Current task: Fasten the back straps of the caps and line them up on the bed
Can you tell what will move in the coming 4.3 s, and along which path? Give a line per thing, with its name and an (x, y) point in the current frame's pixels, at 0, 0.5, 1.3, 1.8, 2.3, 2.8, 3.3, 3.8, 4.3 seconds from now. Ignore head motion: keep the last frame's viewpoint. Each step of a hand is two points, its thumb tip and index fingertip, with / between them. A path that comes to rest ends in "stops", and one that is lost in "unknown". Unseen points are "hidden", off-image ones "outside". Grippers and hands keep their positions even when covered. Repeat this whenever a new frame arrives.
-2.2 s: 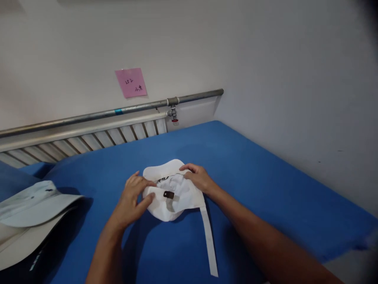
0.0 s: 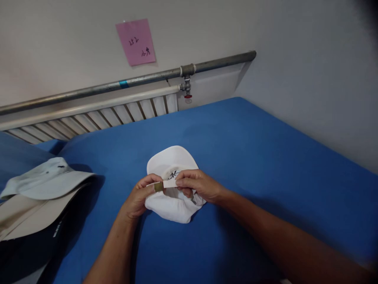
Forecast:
white CK logo cap: (174, 185) (175, 186) (176, 186) (177, 188) (178, 190) stops
left hand: (161, 185)/(161, 184) (162, 184)/(161, 183) (163, 187)/(164, 185) (168, 192)/(162, 193) (154, 179)/(168, 195) (169, 201)/(171, 193) (163, 202)/(166, 199) (170, 201)/(167, 206) (155, 209)/(164, 193)
right hand: (176, 182)/(178, 187) (175, 185)/(176, 188) (177, 189)/(174, 182) (177, 191)/(175, 184) (170, 198)/(174, 198) (173, 196)/(177, 199) (182, 198)/(177, 193) (174, 208)/(176, 201) (172, 205)/(178, 204)

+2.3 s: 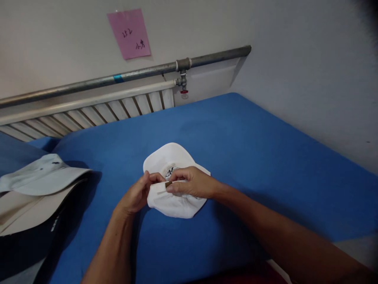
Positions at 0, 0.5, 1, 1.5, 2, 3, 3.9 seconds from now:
left hand: (150, 171)/(165, 187) (166, 192)/(168, 185) (160, 193)/(163, 191) (166, 192)/(164, 197) (152, 199)/(161, 184) (162, 192)/(155, 190) (166, 197)/(166, 197)
right hand: (167, 189)/(170, 189) (169, 187)/(174, 190) (178, 189)/(174, 184) (170, 198)/(172, 192) (169, 195)/(175, 195) (166, 191)/(176, 193) (181, 193)/(174, 189)

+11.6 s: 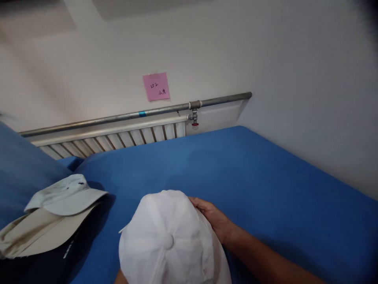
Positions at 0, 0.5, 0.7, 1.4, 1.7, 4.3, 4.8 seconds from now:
white CK logo cap: (171, 243) (189, 222) (192, 220) (182, 215) (182, 217) (150, 235) (166, 198)
right hand: (187, 199)/(180, 205) (203, 180)/(197, 182) (206, 177)/(200, 178) (202, 181)/(195, 181) (203, 180)/(194, 182) (186, 222)/(181, 215) (191, 201)/(187, 192)

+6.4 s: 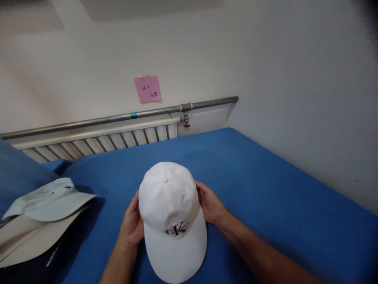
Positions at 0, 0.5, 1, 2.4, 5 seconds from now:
white CK logo cap: (172, 219) (167, 215) (172, 215) (158, 202) (237, 132)
right hand: (191, 181)/(187, 182) (202, 183)/(197, 191) (197, 180)/(197, 185) (185, 214)/(184, 209) (228, 169)/(224, 167)

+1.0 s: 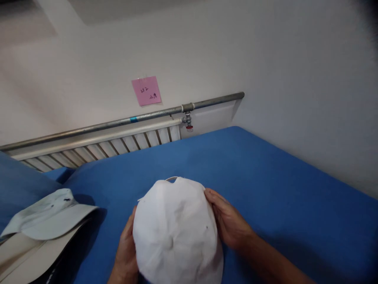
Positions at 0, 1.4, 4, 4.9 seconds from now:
white CK logo cap: (177, 233) (161, 214) (244, 131) (244, 131)
left hand: (141, 212)/(149, 205) (134, 208)/(134, 198) (170, 211)/(164, 207) (84, 202)/(92, 197)
right hand: (203, 191)/(203, 197) (191, 232)/(189, 224) (237, 174)/(232, 171) (198, 206)/(194, 210)

